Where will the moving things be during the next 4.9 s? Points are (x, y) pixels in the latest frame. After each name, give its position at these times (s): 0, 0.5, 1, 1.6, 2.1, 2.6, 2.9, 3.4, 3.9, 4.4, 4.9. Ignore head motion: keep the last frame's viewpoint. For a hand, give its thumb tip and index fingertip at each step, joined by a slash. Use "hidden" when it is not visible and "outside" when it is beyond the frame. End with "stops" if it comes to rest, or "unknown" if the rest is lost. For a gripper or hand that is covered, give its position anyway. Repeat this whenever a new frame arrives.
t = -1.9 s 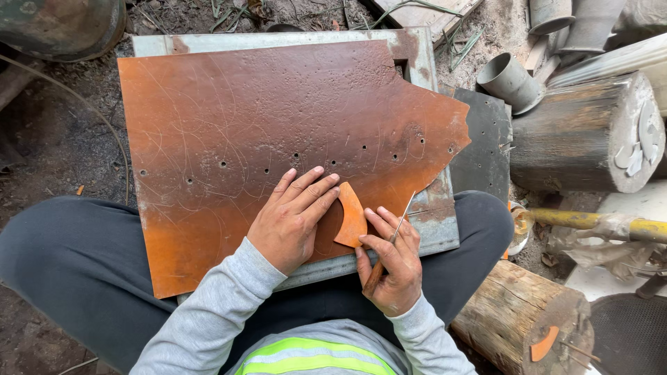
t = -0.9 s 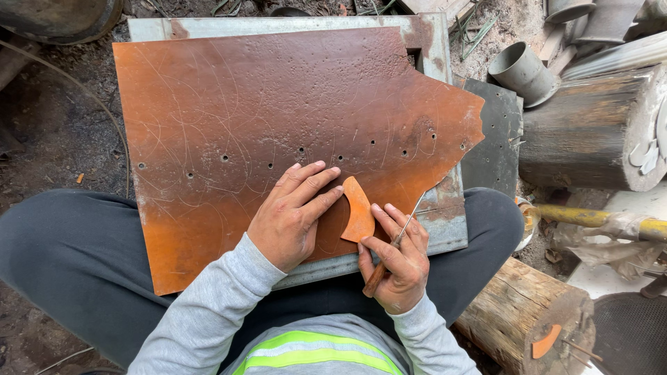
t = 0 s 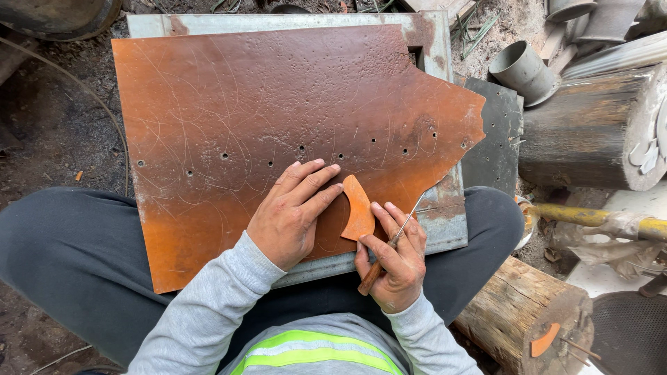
curved orange template piece: (359, 209) (364, 208) (363, 207) (363, 209) (366, 210) (366, 215) (363, 215) (364, 214) (343, 185) stops
wooden-handled scribing awl: (385, 255) (414, 234) (418, 199) (412, 211) (405, 288) (404, 312) (393, 297) (407, 292) (471, 219) (370, 133) (351, 130)
left hand: (313, 208)/(338, 182) (347, 234)/(356, 198) (350, 233)/(355, 198) (350, 236)/(354, 206) (351, 234)/(359, 198) (350, 233)/(358, 198) (344, 224)/(342, 217) (349, 230)/(348, 216) (364, 239)/(354, 208) (367, 248)/(352, 219) (367, 246)/(352, 216)
right hand: (360, 245)/(363, 237) (402, 232)/(409, 200) (398, 187)/(384, 185) (395, 197)/(378, 194) (394, 264)/(384, 258) (389, 288)/(377, 278) (374, 282)/(365, 272) (388, 273)/(378, 271) (436, 206)/(426, 200) (347, 150)/(345, 157) (334, 151)/(337, 158)

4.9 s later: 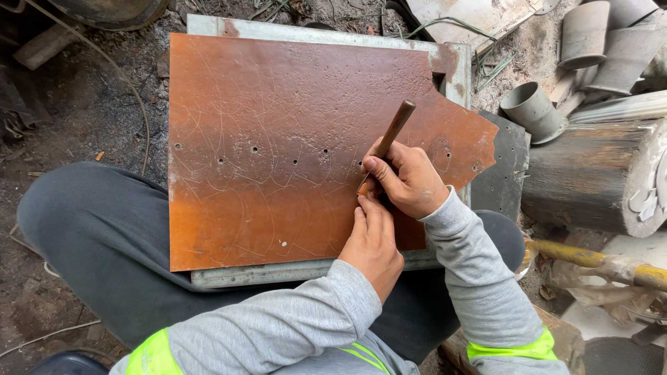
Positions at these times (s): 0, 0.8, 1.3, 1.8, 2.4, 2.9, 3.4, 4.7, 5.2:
curved orange template piece: (366, 190) (368, 191) (367, 193) (368, 225) (368, 228) (367, 226) (376, 209) (401, 233) (420, 214)
wooden-handled scribing awl: (387, 143) (419, 142) (460, 159) (385, 186) (377, 185) (369, 175) (498, 202) (450, 263) (441, 253)
left hand: (386, 253)/(374, 223) (389, 249)/(375, 221) (391, 247)/(378, 218) (405, 241)/(401, 216) (408, 258)/(407, 237) (395, 253)/(398, 234) (377, 247)/(379, 236) (396, 212)/(396, 207) (297, 140)/(304, 125)
right hand: (369, 160)/(369, 167) (392, 153)/(389, 164) (449, 157)/(426, 166) (367, 203)/(371, 201) (363, 205)/(368, 197) (354, 189)/(361, 180) (475, 198)/(473, 197) (428, 251)/(434, 240) (416, 249)/(425, 237)

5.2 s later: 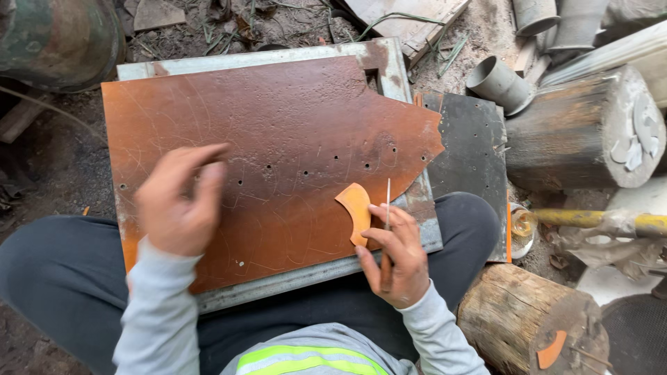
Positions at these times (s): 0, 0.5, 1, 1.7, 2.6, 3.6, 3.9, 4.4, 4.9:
curved orange template piece: (359, 211) (346, 223) stops
wooden-handled scribing awl: (387, 245) (441, 159) (445, 197) (382, 250) stops
left hand: (213, 167)/(218, 151) (116, 238)/(104, 220) (147, 212)/(130, 187) (304, 229)/(324, 207) stops
right hand: (363, 245)/(367, 232) (423, 146)/(426, 146) (433, 181)/(425, 170) (350, 258)/(357, 239) (348, 258)/(355, 240) stops

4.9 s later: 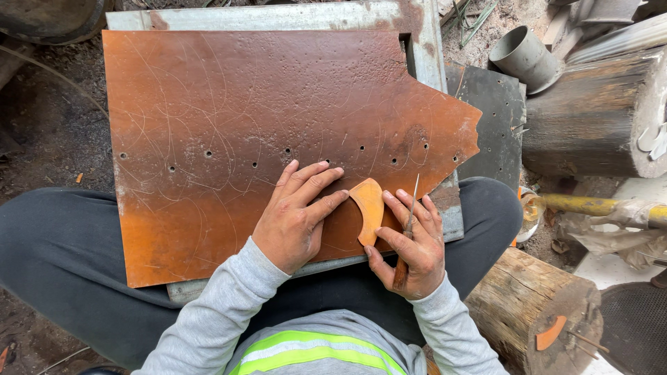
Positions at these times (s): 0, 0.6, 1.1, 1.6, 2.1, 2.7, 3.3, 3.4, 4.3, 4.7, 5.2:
curved orange template piece: (370, 209) (369, 209) (377, 206) (366, 190) (374, 194) (376, 195) (379, 196) (380, 197) (384, 199) (379, 186) (369, 192)
wooden-handled scribing awl: (405, 240) (404, 240) (421, 231) (446, 175) (449, 169) (438, 185) (422, 293) (421, 297) (398, 320) (413, 313) (469, 192)
left hand: (321, 211)/(344, 191) (320, 210)/(345, 189) (364, 242)/(370, 205) (384, 248)/(371, 212) (374, 241)/(363, 213) (374, 238)/(370, 201) (371, 238)/(378, 208) (371, 238)/(378, 208) (369, 231)/(369, 214) (375, 232)/(374, 210) (399, 250)/(386, 216)
right hand: (367, 247)/(377, 232) (367, 248)/(376, 232) (395, 243)/(402, 210) (422, 164)/(417, 166) (413, 165)/(412, 163) (405, 180)/(396, 178) (403, 263)/(395, 258) (403, 268)/(393, 262) (380, 280)/(375, 271) (398, 282)/(390, 274) (428, 200)/(419, 193)

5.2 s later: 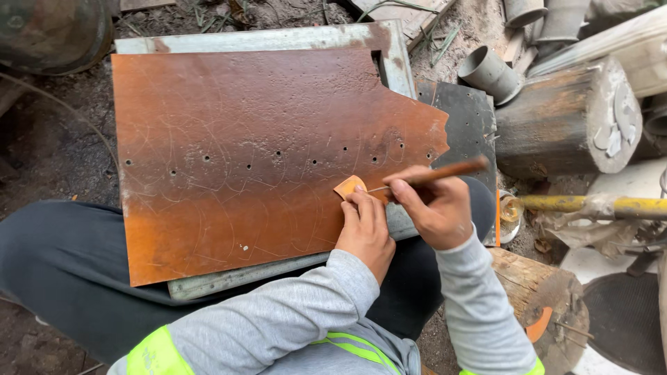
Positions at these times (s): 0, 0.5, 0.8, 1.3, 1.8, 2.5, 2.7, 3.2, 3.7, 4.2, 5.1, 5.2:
curved orange template piece: (350, 189) (342, 190) (342, 190) (348, 188) (349, 185) (357, 226) (357, 227) (356, 230) (358, 227) (350, 191) (446, 175) (506, 134)
wooden-handled scribing awl: (432, 175) (377, 145) (373, 146) (392, 142) (409, 137) (340, 172) (332, 182) (335, 183) (326, 180) (466, 173) (475, 192) (524, 180)
left hand: (379, 236)/(366, 207) (374, 237)/(368, 217) (375, 240)/(365, 218) (375, 235)/(365, 211) (374, 232)/(364, 213) (383, 244)/(379, 242) (391, 245)/(389, 236) (388, 252)/(386, 236) (374, 247)/(384, 243) (360, 236)/(356, 229) (235, 206)/(230, 195) (159, 188)/(146, 184)
right hand: (399, 184)/(391, 180) (352, 168)/(349, 172) (348, 169)/(346, 174) (365, 160)/(362, 166) (379, 148)/(375, 152) (335, 200)/(337, 194) (333, 210)/(336, 200) (337, 209)/(339, 201) (325, 195)/(328, 191) (425, 172)/(420, 166) (484, 188)/(469, 172) (515, 147)/(514, 140)

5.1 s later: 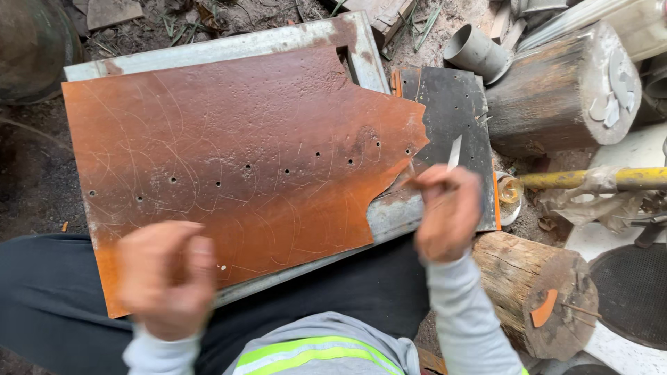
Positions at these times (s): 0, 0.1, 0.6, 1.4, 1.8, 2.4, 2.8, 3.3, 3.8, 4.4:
large brown scratched sheet with holes: (235, 172) (235, 172) (233, 182) (68, 135) outside outside (39, 239) outside hidden hidden
curved orange template piece: (415, 182) (476, 131) (439, 102) (496, 46) (414, 83) (344, 117) (395, 131) (347, 186) (249, 241) (254, 251)
wooden-handled scribing awl: (446, 198) (498, 177) (465, 133) (534, 92) (462, 124) (388, 139) (436, 155) (395, 208) (302, 263) hidden
left hand: (197, 241)/(189, 231) (115, 232)/(100, 230) (77, 211)/(78, 204) outside outside outside (46, 338)/(54, 328) (53, 308)/(60, 293) (206, 229)/(219, 220) (261, 224)/(273, 231)
right hand: (454, 194)/(439, 178) (485, 144)/(484, 136) (451, 111)/(448, 105) (509, 64)/(506, 40) (431, 94)/(420, 81) (359, 120)/(344, 110) (411, 141)/(400, 127) (366, 182)/(359, 175) (284, 233)/(286, 213) (437, 223)/(438, 230)

